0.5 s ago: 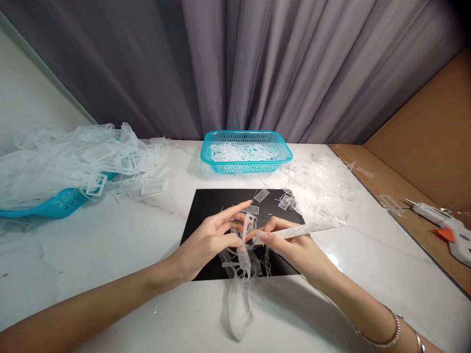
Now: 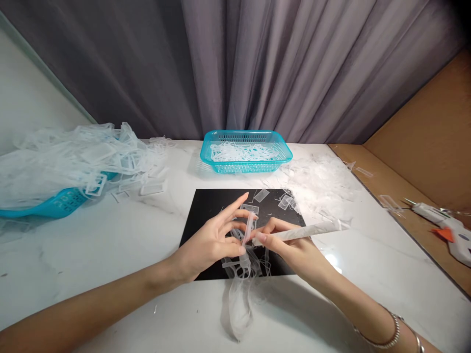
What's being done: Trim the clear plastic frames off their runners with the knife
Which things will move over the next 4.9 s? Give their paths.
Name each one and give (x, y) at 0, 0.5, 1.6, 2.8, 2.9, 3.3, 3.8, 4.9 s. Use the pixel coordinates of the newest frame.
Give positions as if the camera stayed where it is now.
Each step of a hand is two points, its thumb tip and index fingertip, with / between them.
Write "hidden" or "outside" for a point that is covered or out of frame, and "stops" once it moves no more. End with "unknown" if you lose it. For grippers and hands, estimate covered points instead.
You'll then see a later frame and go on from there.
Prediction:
white-handled craft knife: (300, 232) (307, 262) (324, 212) (302, 224) (300, 222) (302, 225) (321, 237) (292, 227)
small tangle of clear plastic runners: (241, 273) (241, 272) (236, 275) (234, 281) (234, 281) (234, 281) (233, 281) (228, 286)
left hand: (246, 248)/(248, 196) (248, 248)/(238, 189) (233, 239)/(251, 222) (256, 246)/(252, 258) (256, 248)/(256, 258) (258, 245)/(257, 258) (255, 250)/(252, 262) (248, 239)/(231, 262)
right hand: (259, 233)/(271, 248) (257, 238)/(258, 252) (281, 212)/(285, 223) (269, 230)/(276, 240) (269, 228)/(276, 238) (269, 229)/(276, 239) (269, 231)/(265, 237) (268, 224)/(273, 236)

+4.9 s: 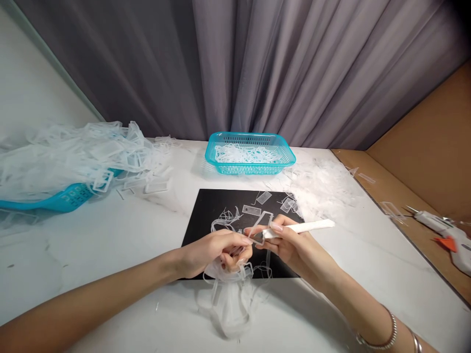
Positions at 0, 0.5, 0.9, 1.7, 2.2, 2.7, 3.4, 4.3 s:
white-handled craft knife: (296, 228) (306, 236) (304, 237) (319, 241) (320, 241) (310, 232) (315, 256) (317, 216)
small tangle of clear plastic runners: (232, 284) (230, 284) (232, 284) (227, 281) (233, 288) (233, 288) (232, 290) (234, 294)
left hand: (252, 239)/(234, 261) (244, 241)/(231, 255) (242, 241)/(225, 250) (247, 234)/(250, 250) (250, 244)/(250, 253) (250, 238)/(250, 246) (253, 243)/(251, 249) (251, 256)/(246, 262)
right hand: (272, 225)/(277, 236) (270, 234)/(275, 245) (271, 233)/(276, 244) (270, 232)/(271, 243) (269, 235)/(272, 250) (271, 226)/(274, 240) (265, 238)/(263, 247) (285, 212)/(290, 222)

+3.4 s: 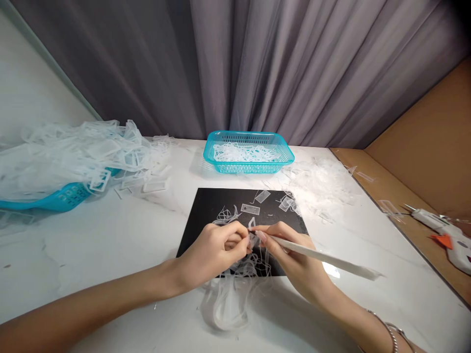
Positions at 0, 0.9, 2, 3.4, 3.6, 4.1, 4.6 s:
white-handled craft knife: (313, 254) (314, 215) (281, 205) (397, 59) hidden hidden (470, 147)
small tangle of clear plastic runners: (230, 288) (232, 293) (234, 283) (229, 194) (236, 178) (255, 178) (286, 214)
left hand: (251, 242)/(249, 248) (249, 255)/(245, 261) (243, 237)/(249, 238) (209, 159)/(231, 134) (232, 159)/(244, 126) (249, 145)/(267, 144) (282, 173)/(294, 185)
right hand: (263, 237)/(261, 245) (283, 211)/(288, 220) (280, 206)/(284, 211) (287, 109)/(319, 128) (306, 24)/(345, 48) (340, 28)/(379, 56) (370, 164)/(382, 179)

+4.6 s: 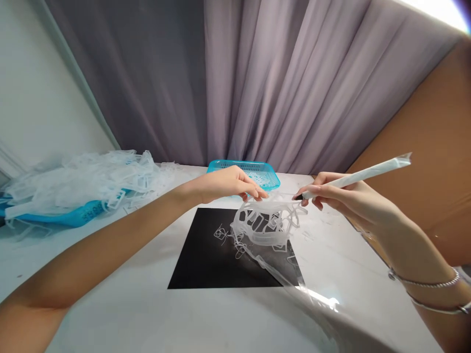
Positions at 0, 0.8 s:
white-handled craft knife: (350, 179) (347, 211)
small tangle of clear plastic runners: (265, 221) (271, 251)
left hand: (262, 194)/(271, 202) (255, 248)/(268, 236)
right hand: (310, 188)/(319, 197) (310, 214)/(314, 224)

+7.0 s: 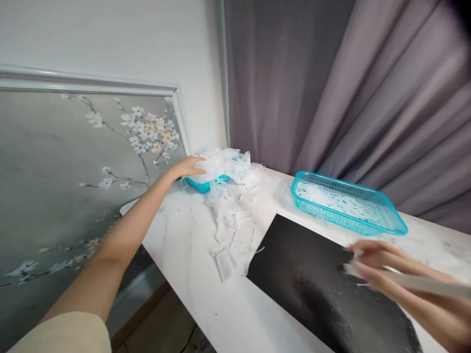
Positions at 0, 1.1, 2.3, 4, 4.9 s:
white-handled craft knife: (408, 281) (223, 135) (241, 70) hidden hidden
long strand of clear plastic frames: hidden (218, 167) (231, 122) hidden hidden
large heap of clear plastic frames: (221, 167) (204, 168) (203, 166) (211, 169) (207, 171)
left hand: (206, 171)/(206, 163) (184, 139)/(185, 139) (182, 135)/(189, 142) (211, 168)/(209, 159) (208, 164)/(212, 152)
right hand: (361, 270)/(356, 268) (205, 135)/(204, 139) (231, 75)/(235, 73) unknown

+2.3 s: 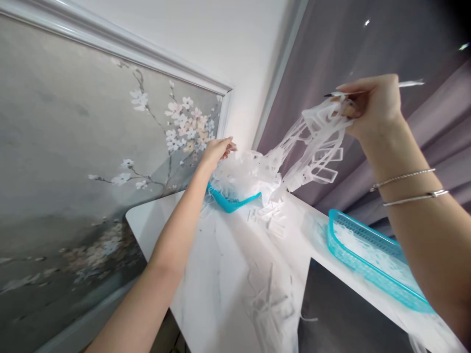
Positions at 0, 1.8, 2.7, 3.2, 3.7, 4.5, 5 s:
white-handled craft knife: (372, 90) hidden hidden hidden hidden (353, 124) (437, 57)
long strand of clear plastic frames: (315, 142) hidden hidden outside (365, 200) (308, 160) (364, 125)
large heap of clear plastic frames: (244, 176) (251, 182) (250, 185) (253, 182) (263, 188) (249, 177) (257, 184)
left hand: (232, 137)/(236, 146) (254, 182)/(250, 170) (255, 178)/(260, 165) (292, 174)/(296, 181) (293, 143)/(300, 146) (262, 126)/(264, 139) (271, 159)/(271, 157)

